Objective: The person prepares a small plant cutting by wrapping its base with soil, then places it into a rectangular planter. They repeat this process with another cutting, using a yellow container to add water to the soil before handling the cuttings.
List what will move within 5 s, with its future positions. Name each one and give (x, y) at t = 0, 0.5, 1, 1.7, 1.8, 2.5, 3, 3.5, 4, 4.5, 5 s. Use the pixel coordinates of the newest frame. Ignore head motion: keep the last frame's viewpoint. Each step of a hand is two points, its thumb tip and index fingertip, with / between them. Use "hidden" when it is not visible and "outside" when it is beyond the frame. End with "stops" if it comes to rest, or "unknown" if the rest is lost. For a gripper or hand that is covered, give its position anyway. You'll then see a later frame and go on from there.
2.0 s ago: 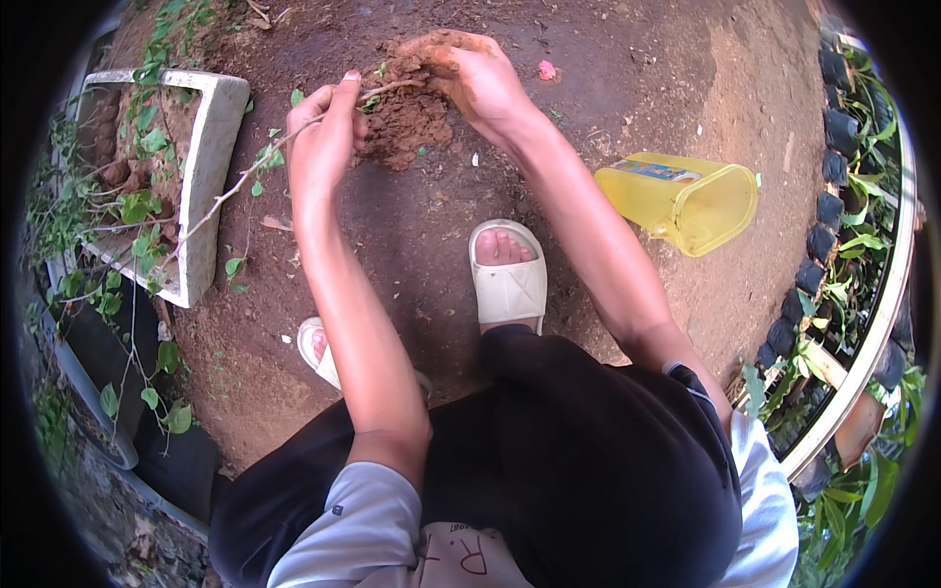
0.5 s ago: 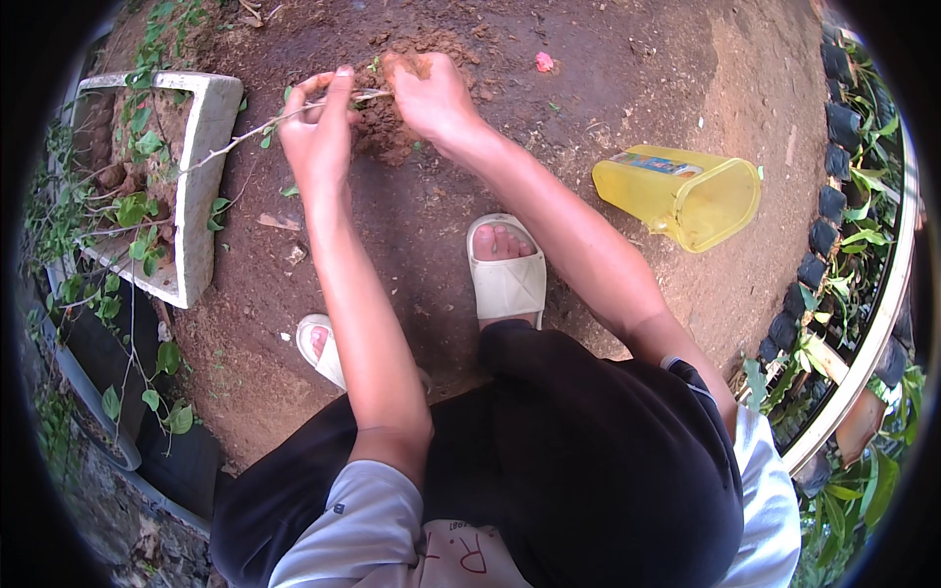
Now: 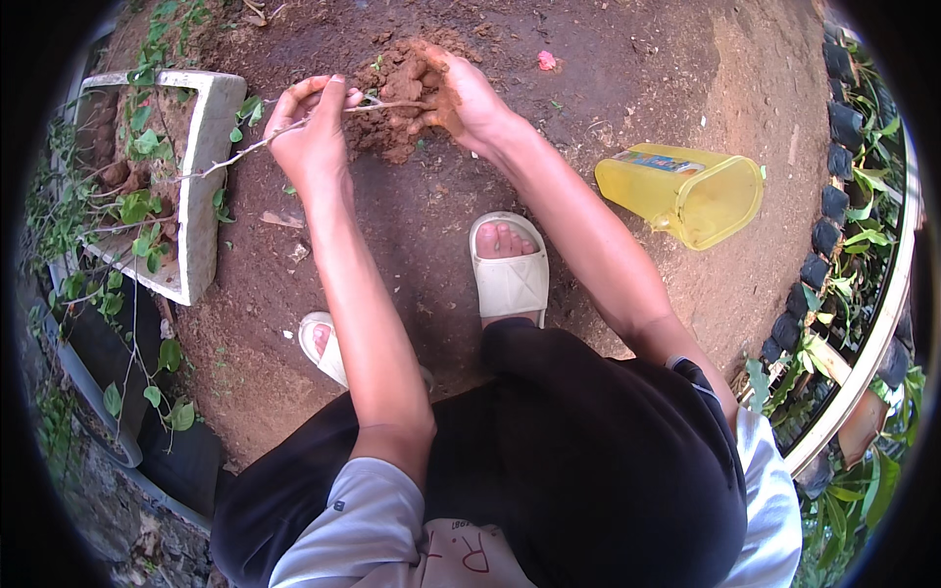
leafy forked plant cutting: (259, 143) (261, 138) (256, 140) (251, 141) (251, 136) (256, 122) (253, 125) (257, 129) (263, 131) (255, 130) (236, 133)
clump of wet brown soil: (432, 98) (434, 96) (411, 95) (413, 105) (419, 104) (417, 121) (400, 117) (412, 100) (404, 98) (421, 100) (404, 89)
left hand: (337, 79)/(324, 76) (348, 74)/(339, 72) (341, 75)/(332, 76) (335, 78)/(326, 79) (342, 77)/(330, 73) (354, 74)/(341, 72) (344, 73)/(333, 73) (347, 70)/(338, 80) (314, 82)/(302, 77) (363, 72)/(301, 82) (331, 84)/(284, 119)
right hand: (426, 46)/(396, 64) (422, 62)/(389, 75) (399, 66)/(391, 98) (434, 49)/(404, 76) (428, 57)/(399, 77) (391, 89)/(380, 120) (382, 82)/(372, 117) (395, 82)/(398, 94) (396, 57)/(378, 92) (415, 56)/(396, 81) (373, 80)/(384, 66)

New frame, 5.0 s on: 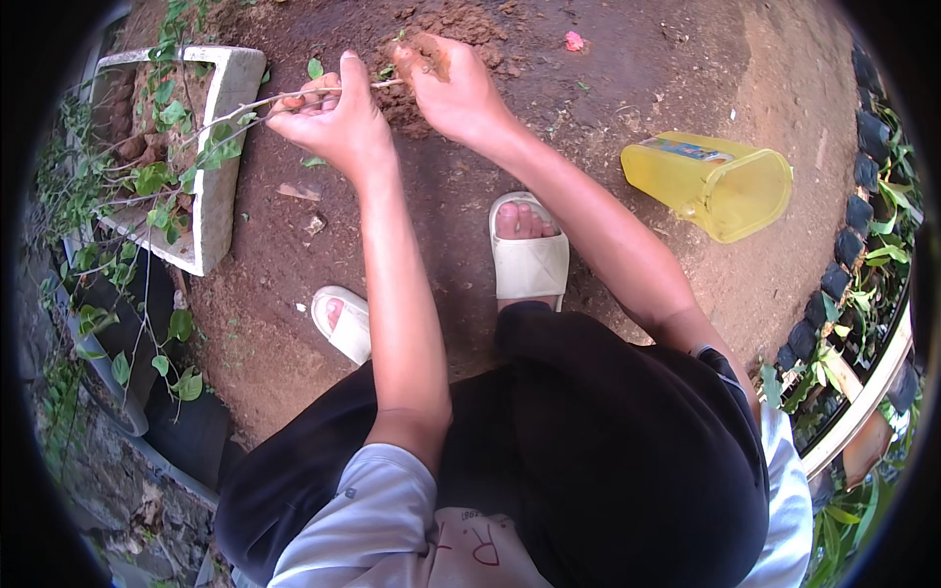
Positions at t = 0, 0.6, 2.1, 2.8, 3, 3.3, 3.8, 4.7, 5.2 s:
leafy forked plant cutting: (253, 104) (250, 103) (268, 116) (257, 128) (257, 129) (256, 133) (256, 138) (252, 144) (264, 135)
clump of wet brown soil: (426, 63) (437, 100) (439, 93) (414, 85) (413, 85) (409, 88) (394, 83) (384, 80) (407, 73)
left hand: (351, 57)/(302, 91) (356, 56)/(301, 88) (316, 52)/(330, 23) (303, 52)/(313, 39) (302, 53)/(312, 39) (298, 57)/(307, 44) (277, 72)/(283, 59) (271, 76)/(273, 66) (295, 70)/(299, 64)
right hand: (394, 53)/(406, 41) (439, 63)/(406, 73) (447, 40)/(411, 76) (405, 93)/(398, 69) (406, 84)/(398, 65) (413, 76)/(401, 71) (415, 67)/(419, 55) (459, 53)/(458, 26) (427, 87)/(413, 45)

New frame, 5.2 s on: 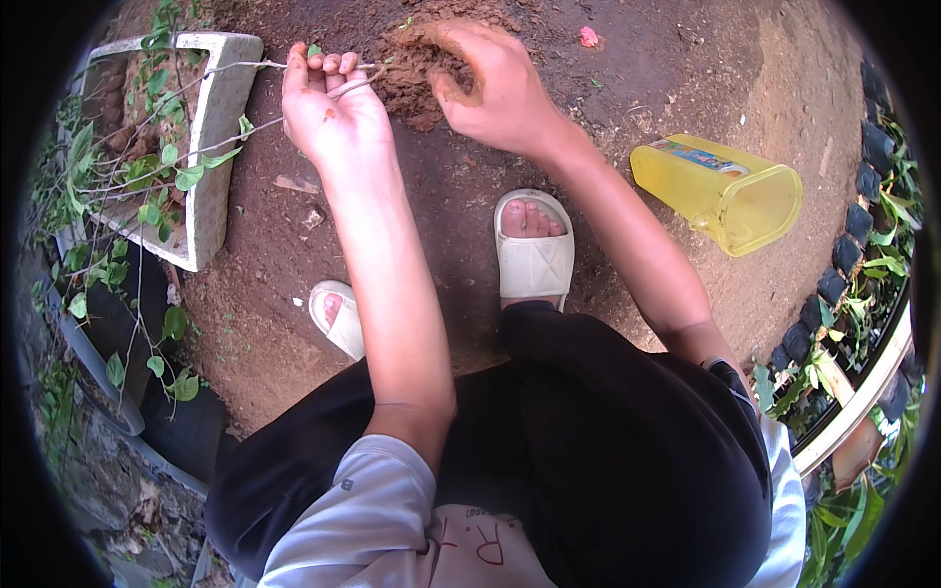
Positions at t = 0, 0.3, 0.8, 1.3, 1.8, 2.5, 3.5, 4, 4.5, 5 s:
leafy forked plant cutting: (260, 126) (264, 124) (277, 120) (265, 106) (268, 69) (263, 87) (259, 95) (260, 109) (261, 108) (255, 118)
clump of wet brown soil: (416, 63) (415, 62) (431, 72) (440, 70) (441, 84) (446, 74) (442, 63) (433, 63) (446, 64) (439, 57)
left hand: (294, 58)/(298, 51) (297, 58)/(302, 53) (318, 52)/(325, 44) (315, 41)/(320, 31) (340, 8)/outside (325, 23)/(331, 14) (311, 32)/(312, 36) (308, 46)/(311, 51) (312, 46)/(313, 49) (299, 50)/(307, 56)
right hand: (437, 79)/(424, 34) (422, 93)/(409, 50) (442, 73)/(434, 54) (417, 88)/(432, 25) (432, 26)/(399, 63) (438, 39)/(413, 49) (423, 74)/(418, 42) (407, 84)/(420, 47) (421, 68)/(416, 46) (408, 55)/(412, 48)

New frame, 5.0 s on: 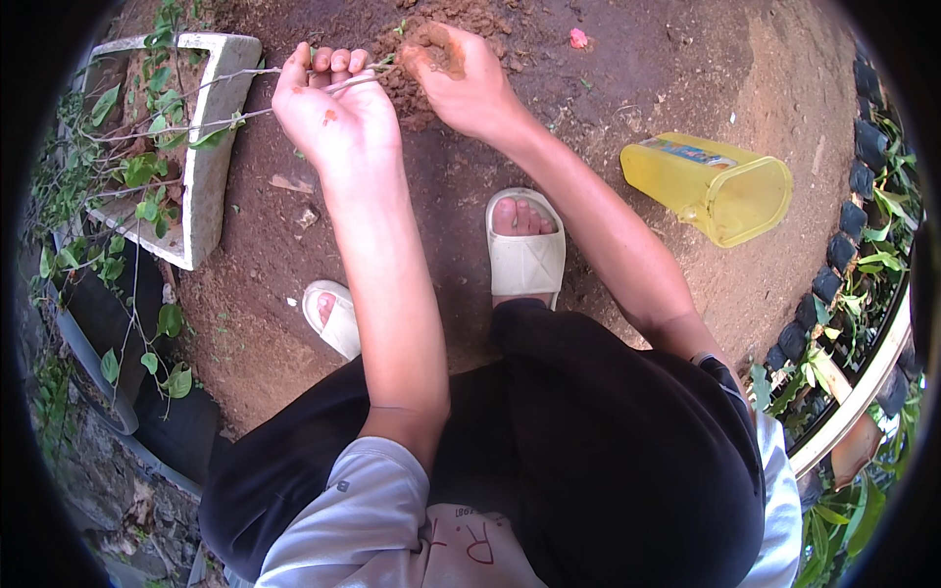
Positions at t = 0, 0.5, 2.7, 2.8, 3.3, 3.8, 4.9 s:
leafy forked plant cutting: (253, 115) (248, 95) (267, 81) (272, 74) (267, 79) (238, 107) (230, 118)
clump of wet brown soil: (432, 57) (436, 60) (417, 77) (418, 77) (405, 72) (417, 63) (407, 66)
left hand: (297, 49)/(304, 55) (304, 34)/(304, 36) (340, 21)/(340, 28) (345, 20)/(345, 28) (341, 25)/(324, 44) (289, 41)/(289, 59) (283, 48)/(277, 61)
right hand: (402, 55)/(406, 49) (446, 17)/(404, 34) (421, 87)/(429, 71) (422, 83)/(428, 75) (421, 76)/(423, 68) (421, 90)/(421, 34) (523, 42)/outside

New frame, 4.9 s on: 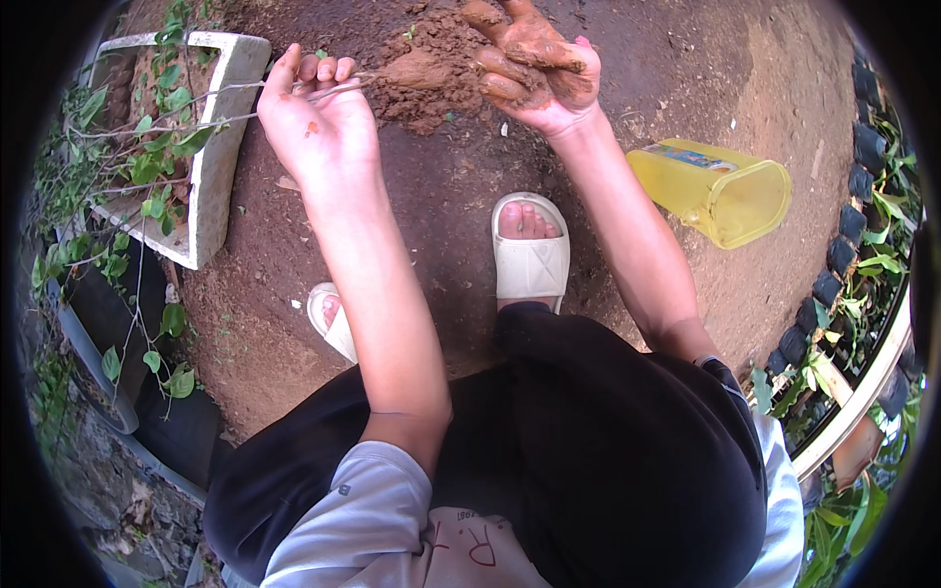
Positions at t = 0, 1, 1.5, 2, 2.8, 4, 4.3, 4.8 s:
leafy forked plant cutting: (240, 118) (246, 133) (244, 136) (248, 135) (257, 108) (267, 75) (266, 68) (265, 90)
clump of wet brown soil: (416, 71) (427, 57) (420, 56) (432, 57) (446, 69) (455, 80) (445, 83) (444, 52)
left hand: (294, 49)/(288, 62) (300, 59)/(298, 68) (294, 62)/(299, 76) (305, 64)/(302, 72) (318, 43)/(314, 52) (342, 13)/(337, 26) (350, 5)/(341, 16) (333, 20)/(328, 30)
right hand: (530, 48)/outside (469, 111)/(414, 27) (544, 74)/outside (460, 11)/outside (450, 19)/(414, 40) (433, 43)/(407, 64) (426, 45)/(407, 59) (435, 22)/(430, 55)

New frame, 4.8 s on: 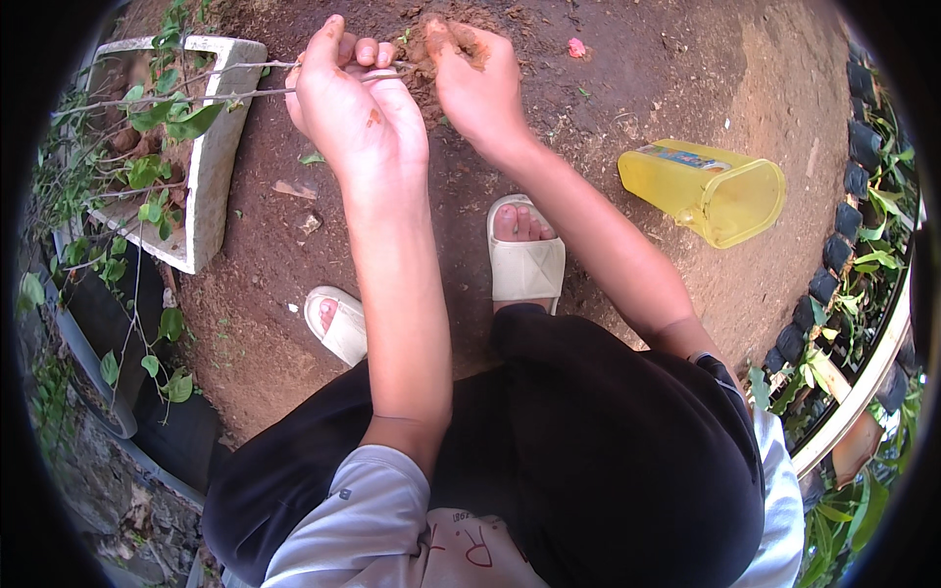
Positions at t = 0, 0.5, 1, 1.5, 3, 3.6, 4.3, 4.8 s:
leafy forked plant cutting: (265, 93) (260, 106) (228, 148) (223, 146) (231, 109) (223, 102) (284, 35) hidden
clump of wet brown soil: (441, 56) (436, 64) (406, 55) (403, 63) (424, 70) (423, 88) (415, 100) hidden
left hand: (332, 24)/(327, 34) (317, 37)/(311, 51) (274, 75)/(271, 84) (266, 70)/(269, 78) (283, 43)/(284, 54) (275, 38)/(296, 31) (310, 25)/(337, 5) unknown
right hand: (432, 26)/(427, 59) (430, 41)/(428, 36) (413, 84)/(425, 40) (418, 84)/(419, 43) (444, 53)/(412, 53) (454, 56)/(403, 71) (448, 37)/(402, 68) (457, 24)/(424, 28)

